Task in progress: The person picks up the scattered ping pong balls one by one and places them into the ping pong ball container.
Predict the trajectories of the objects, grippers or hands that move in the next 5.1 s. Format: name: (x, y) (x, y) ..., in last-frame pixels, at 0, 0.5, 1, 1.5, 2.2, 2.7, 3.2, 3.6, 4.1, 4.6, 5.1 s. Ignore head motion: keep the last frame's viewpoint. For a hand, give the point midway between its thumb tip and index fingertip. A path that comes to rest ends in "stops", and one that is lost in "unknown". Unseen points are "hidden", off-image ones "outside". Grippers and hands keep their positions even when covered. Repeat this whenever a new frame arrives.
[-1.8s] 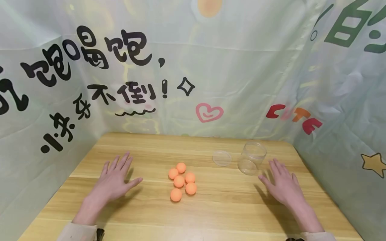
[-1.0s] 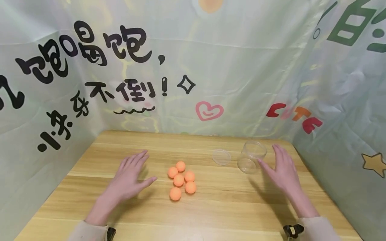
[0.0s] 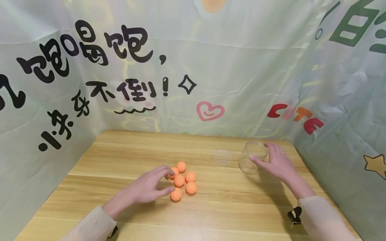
orange ping pong ball: (176, 194) (177, 194) (177, 194) (176, 194) (177, 195) (179, 189) (182, 180) (188, 168) (201, 160) (211, 152) (221, 146)
left hand: (178, 184) (182, 191) (182, 196) (182, 196) (183, 196) (185, 191) (187, 182) (193, 169) (205, 160) (216, 152) (227, 147)

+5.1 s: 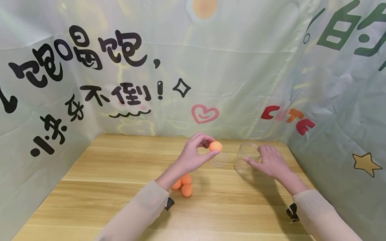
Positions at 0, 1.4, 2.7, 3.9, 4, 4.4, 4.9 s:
orange ping pong ball: (215, 148) (240, 143) (247, 146) (240, 162) stops
left hand: (221, 148) (245, 143) (252, 146) (256, 147) (255, 146) (248, 141) (230, 140)

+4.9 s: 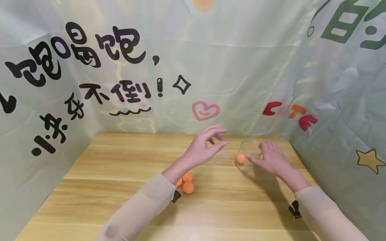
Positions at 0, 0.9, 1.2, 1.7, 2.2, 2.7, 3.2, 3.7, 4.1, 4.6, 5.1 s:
orange ping pong ball: (170, 173) (170, 173) (170, 173) (170, 173) (170, 173) (171, 174) (170, 174) (170, 173) (168, 167) (168, 158) (174, 149)
left hand: (231, 138) (193, 150) (185, 154) (177, 161) (175, 168) (176, 172) (175, 175) (175, 174) (173, 167) (172, 159) (178, 150)

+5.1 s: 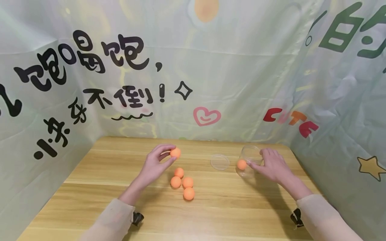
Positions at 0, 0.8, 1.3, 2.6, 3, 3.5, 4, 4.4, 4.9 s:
orange ping pong ball: (176, 153) (189, 144) (198, 143) (224, 147) (233, 147) (242, 147) (245, 147) (247, 147) (250, 150)
left hand: (179, 154) (192, 144) (200, 142) (227, 146) (236, 146) (246, 146) (250, 145) (254, 145) (257, 151)

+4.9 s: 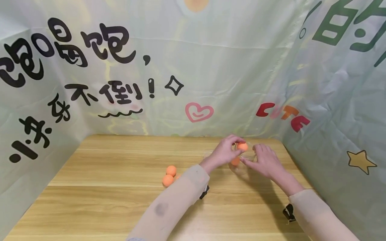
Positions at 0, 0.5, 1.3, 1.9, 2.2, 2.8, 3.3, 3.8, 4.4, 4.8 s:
orange ping pong ball: (242, 147) (244, 167) stops
left hand: (249, 147) (248, 148) (240, 147) (228, 147) (217, 148) (195, 156) (183, 167) (175, 176) (173, 180) (174, 184)

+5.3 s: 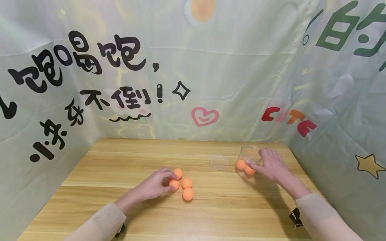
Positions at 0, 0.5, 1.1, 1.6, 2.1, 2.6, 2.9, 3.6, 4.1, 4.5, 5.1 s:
orange ping pong ball: (174, 185) (174, 186) (175, 183) (177, 178) (181, 171) (189, 166) (193, 163) (202, 160) (210, 157) (215, 154) (227, 152)
left hand: (180, 187) (180, 188) (179, 184) (182, 178) (185, 172) (192, 167) (197, 164) (206, 160) (214, 157) (219, 155) (231, 152)

